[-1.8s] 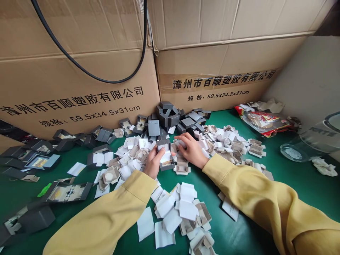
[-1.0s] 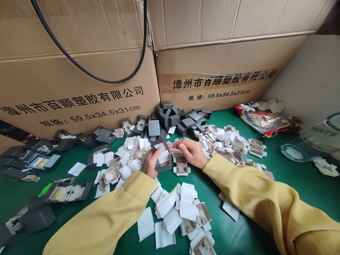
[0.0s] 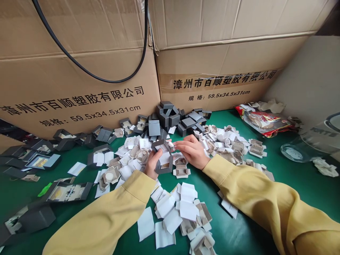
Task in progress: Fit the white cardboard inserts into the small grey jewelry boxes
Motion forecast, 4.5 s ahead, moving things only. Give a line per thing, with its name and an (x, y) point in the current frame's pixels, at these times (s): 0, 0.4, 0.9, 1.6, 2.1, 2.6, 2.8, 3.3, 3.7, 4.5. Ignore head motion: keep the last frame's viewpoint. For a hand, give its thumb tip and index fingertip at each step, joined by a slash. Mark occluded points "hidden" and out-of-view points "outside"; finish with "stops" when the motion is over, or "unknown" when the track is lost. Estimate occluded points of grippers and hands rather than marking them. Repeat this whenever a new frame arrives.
small grey jewelry box: (163, 157) (157, 152) (157, 153) (159, 158) (155, 154) (159, 153) (160, 154) (162, 156) (163, 156) (164, 157)
left hand: (162, 148)/(167, 140) (156, 144)/(162, 138) (154, 145)/(163, 141) (156, 150)/(158, 147) (152, 147)/(156, 144) (156, 146)/(163, 143) (157, 146)/(165, 144) (160, 147)/(165, 142) (162, 147)/(168, 143) (164, 149)/(170, 145)
right hand: (181, 149)/(174, 149) (182, 148)/(176, 146) (180, 148)/(176, 151) (175, 151)/(170, 143) (173, 158)/(168, 147) (175, 152)/(172, 144) (173, 155)/(171, 144) (173, 155)/(171, 142) stops

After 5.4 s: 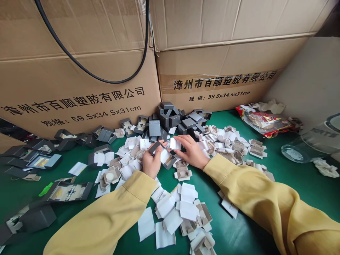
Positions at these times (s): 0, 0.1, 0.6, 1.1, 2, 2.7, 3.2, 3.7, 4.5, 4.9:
white cardboard insert: (175, 145) (175, 145) (177, 141) (171, 151) (169, 152) (168, 154) (168, 155) (163, 154) stops
left hand: (161, 146)/(163, 142) (160, 146)/(163, 142) (167, 150)/(165, 149) (168, 154)/(162, 148) (166, 152)/(161, 147) (165, 151)/(159, 147) (163, 149)/(161, 147) (155, 146)/(157, 147) stops
right hand: (175, 150)/(172, 138) (175, 150)/(172, 138) (177, 148)/(176, 135) (172, 159)/(168, 144) (170, 161)/(167, 147) (169, 163)/(168, 152) (170, 164)/(167, 157) stops

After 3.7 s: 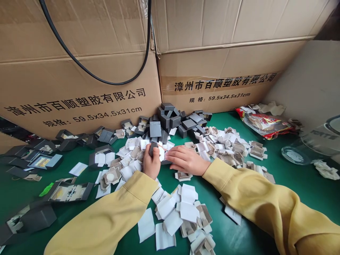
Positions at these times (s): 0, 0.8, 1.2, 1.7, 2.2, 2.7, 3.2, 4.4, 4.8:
small grey jewelry box: (158, 154) (158, 153) (159, 153) (160, 153) (161, 153) (160, 155) (160, 155) (164, 152) (165, 152)
white cardboard insert: (164, 154) (164, 154) (164, 154) (165, 155) (165, 155) (166, 153) (167, 153) (173, 156) (174, 159)
left hand: (155, 147)/(158, 148) (155, 147)/(158, 148) (155, 147)/(158, 147) (159, 147)/(160, 147) (160, 148)/(161, 148) (152, 146)/(159, 146) (152, 146)/(159, 146) (168, 152)/(164, 149) (170, 154)/(166, 150)
right hand: (171, 169)/(165, 160) (171, 168)/(167, 160) (171, 167)/(166, 160) (171, 169)/(166, 162) (172, 166)/(168, 162) (172, 165)/(168, 157) (174, 161)/(169, 158) (171, 162)/(169, 153) (170, 164)/(170, 161)

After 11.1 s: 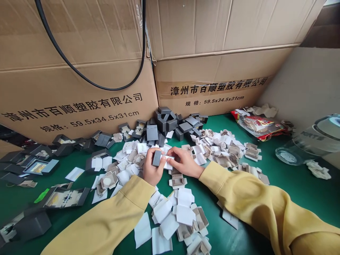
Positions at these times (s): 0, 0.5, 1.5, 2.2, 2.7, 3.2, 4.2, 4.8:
small grey jewelry box: (158, 158) (162, 159) (165, 155) (167, 154) (168, 154) (168, 153) (164, 151) (157, 148)
white cardboard insert: (168, 162) (171, 164) (172, 163) (171, 161) (172, 160) (172, 159) (170, 173) (163, 175)
left hand: (164, 156)/(161, 153) (167, 158)/(165, 149) (169, 157)/(168, 155) (165, 155)/(166, 156) (167, 155)/(167, 157) (168, 156)/(168, 153) (163, 153)/(161, 151) (156, 149)/(156, 150)
right hand: (168, 159)/(168, 157) (169, 157)/(167, 155) (170, 155)/(173, 156) (171, 151)/(172, 154) (170, 153)/(173, 154) (172, 150)/(172, 153) (179, 148)/(176, 146) (163, 185)/(165, 172)

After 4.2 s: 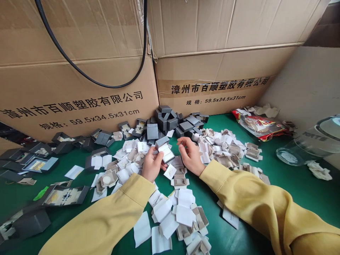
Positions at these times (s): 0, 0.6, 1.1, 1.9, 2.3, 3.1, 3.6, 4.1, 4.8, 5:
small grey jewelry box: (164, 150) (157, 146) (157, 146) (171, 154) stops
white cardboard insert: (170, 172) (163, 174) (167, 163) (172, 157) (172, 157) (173, 160) (173, 161) (174, 164) (173, 159) (173, 158)
left hand: (164, 152)/(161, 150) (156, 148)/(156, 149) (156, 148)/(157, 148) (169, 154)/(167, 157) (169, 154)/(167, 157) (172, 157)/(170, 160) (171, 157)/(169, 160) (171, 157)/(168, 163) (169, 154)/(167, 160) (168, 154)/(168, 158)
right hand: (179, 147)/(176, 145) (163, 184)/(165, 171) (172, 164)/(165, 162) (177, 152)/(172, 150) (176, 151)/(171, 150) (178, 147)/(178, 140) (177, 149)/(176, 147) (173, 151)/(173, 147) (174, 149)/(173, 145) (174, 149)/(174, 146)

